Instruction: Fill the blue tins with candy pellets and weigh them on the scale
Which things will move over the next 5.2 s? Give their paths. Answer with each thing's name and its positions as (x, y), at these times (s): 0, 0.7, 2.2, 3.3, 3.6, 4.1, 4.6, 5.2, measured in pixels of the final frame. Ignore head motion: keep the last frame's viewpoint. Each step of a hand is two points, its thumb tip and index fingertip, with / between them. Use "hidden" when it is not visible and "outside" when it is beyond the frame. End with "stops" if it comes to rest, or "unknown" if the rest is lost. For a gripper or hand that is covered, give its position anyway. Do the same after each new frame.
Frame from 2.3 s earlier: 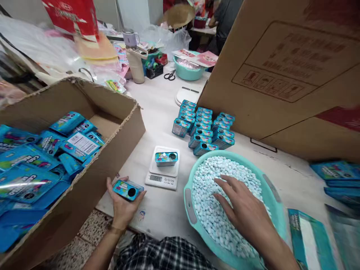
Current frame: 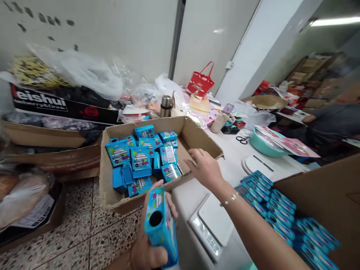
blue candy tin: (161, 225) (126, 219) outside outside outside outside outside outside
blue candy tin: hidden (156, 160) outside outside outside outside outside outside
left hand: (160, 251)/(159, 181) (114, 211)/(123, 183) outside outside outside outside outside outside
right hand: (188, 159)/(189, 153) (161, 166)/(162, 156) outside outside outside outside outside outside

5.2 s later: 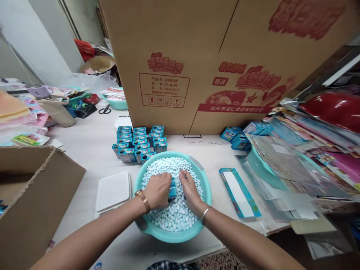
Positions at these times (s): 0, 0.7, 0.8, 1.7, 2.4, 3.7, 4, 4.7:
blue candy tin: (172, 193) (163, 187) (164, 186) (164, 184) (164, 190) (159, 193) (165, 196) (93, 198)
blue candy tin: (172, 184) (161, 176) (162, 176) (162, 171) (165, 178) (159, 181) (167, 184) (96, 183)
left hand: (164, 196)/(170, 182) (167, 190)/(160, 170) (166, 191)/(161, 170) (165, 191)/(160, 170) (166, 196)/(162, 172) (158, 201)/(154, 174) (164, 205)/(162, 176) (103, 202)/(94, 182)
right hand: (180, 173)/(179, 171) (174, 160)/(174, 163) (174, 160)/(173, 163) (180, 158)/(173, 161) (182, 160)/(176, 163) (186, 166)/(186, 168) (191, 160)/(190, 161) (180, 174)/(181, 174)

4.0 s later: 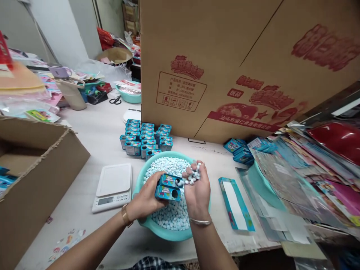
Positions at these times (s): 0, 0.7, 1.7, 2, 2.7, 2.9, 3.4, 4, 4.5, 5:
blue candy tin: (168, 194) (100, 183) (95, 243) (119, 237) (119, 234) stops
blue candy tin: (171, 181) (103, 169) (110, 173) (110, 173) (113, 171) (138, 166) (175, 175) (119, 166) (113, 174) (113, 174)
left hand: (166, 201)/(168, 173) (108, 188)/(101, 167) (102, 251)/(107, 227) (123, 248)/(128, 223) (114, 173)/(108, 167) (136, 172)/(142, 159) (169, 178)/(185, 170) (118, 171)/(113, 162) (95, 182)/(86, 166) (81, 188)/(70, 175)
right hand: (200, 162)/(199, 164) (184, 174)/(185, 175) (176, 177)/(178, 179) (172, 182)/(175, 182) (172, 174)/(171, 172) (179, 165)/(173, 166) (181, 170)/(182, 170) (182, 169)/(182, 168) (178, 171)/(180, 171) (152, 151)/(151, 153)

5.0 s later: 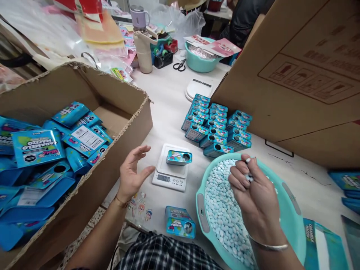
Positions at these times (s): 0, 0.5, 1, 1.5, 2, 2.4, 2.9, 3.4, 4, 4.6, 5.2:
blue candy tin: (180, 224) (180, 224) (180, 224) (180, 224) (180, 224) (180, 224) (180, 224) (180, 224) (182, 229) (169, 195) (176, 160)
blue candy tin: (179, 158) (179, 158) (182, 157) (180, 159) (183, 161) (177, 145) (198, 130) (195, 139) stops
left hand: (154, 165)/(146, 147) (183, 169)/(183, 145) (188, 164)/(188, 152) (157, 157)/(153, 140) (180, 168)/(182, 149) (191, 162)/(185, 156) (197, 141)/(211, 128) (196, 108)/(201, 115) (188, 258)/(192, 209) (172, 201)/(179, 190) (175, 164)/(170, 135)
right hand: (248, 156)/(245, 159) (214, 132)/(210, 135) (203, 132)/(196, 134) (270, 156)/(270, 156) (291, 190)/(284, 189) (298, 198)/(278, 192) (321, 217)/(295, 204) (319, 218)/(295, 206) (291, 214)/(289, 209) (229, 210)/(225, 199) (277, 207)/(275, 201)

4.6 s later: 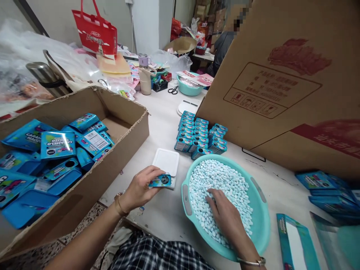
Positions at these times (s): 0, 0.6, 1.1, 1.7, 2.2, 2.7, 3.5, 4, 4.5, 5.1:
blue candy tin: (160, 181) (166, 154) (166, 152) (168, 154) (170, 154) (166, 154) (166, 156) (166, 156) (166, 156) (171, 156)
handful of candy pellets: hidden (236, 196) (238, 191) (207, 155) (178, 146) (213, 153) (265, 207) (212, 190) (255, 212) (252, 210)
left hand: (162, 185)/(168, 175) (166, 157)/(163, 136) (157, 154)/(154, 139) (174, 159)/(173, 148) (173, 158)/(174, 150) (168, 158)/(167, 144) (128, 182)/(131, 171) (196, 193)/(212, 182) (157, 155)/(158, 148) (173, 149)/(174, 147)
right hand: (209, 197)/(207, 192) (242, 190)/(241, 187) (239, 188)/(245, 184) (210, 147)/(209, 149) (184, 137)/(182, 141) (211, 146)/(215, 149) (260, 203)/(269, 203) (216, 185)/(217, 182) (253, 208)/(259, 206) (251, 205)/(256, 203)

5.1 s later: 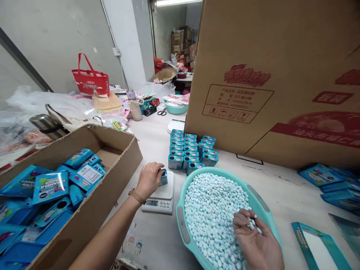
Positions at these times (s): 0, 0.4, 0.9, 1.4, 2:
blue candy tin: (163, 177) (158, 182) (154, 173) (177, 159) (188, 167)
handful of candy pellets: (253, 224) (261, 231) (267, 235) (265, 232) hidden
left hand: (162, 170)/(164, 168) (157, 192)/(163, 183) (152, 171)/(156, 158) (173, 160)/(181, 150) (186, 168)/(191, 155)
right hand: (250, 218)/(256, 215) (256, 222)/(261, 220) (266, 225)/(269, 225) (259, 219)/(259, 218) (250, 215)/(251, 218)

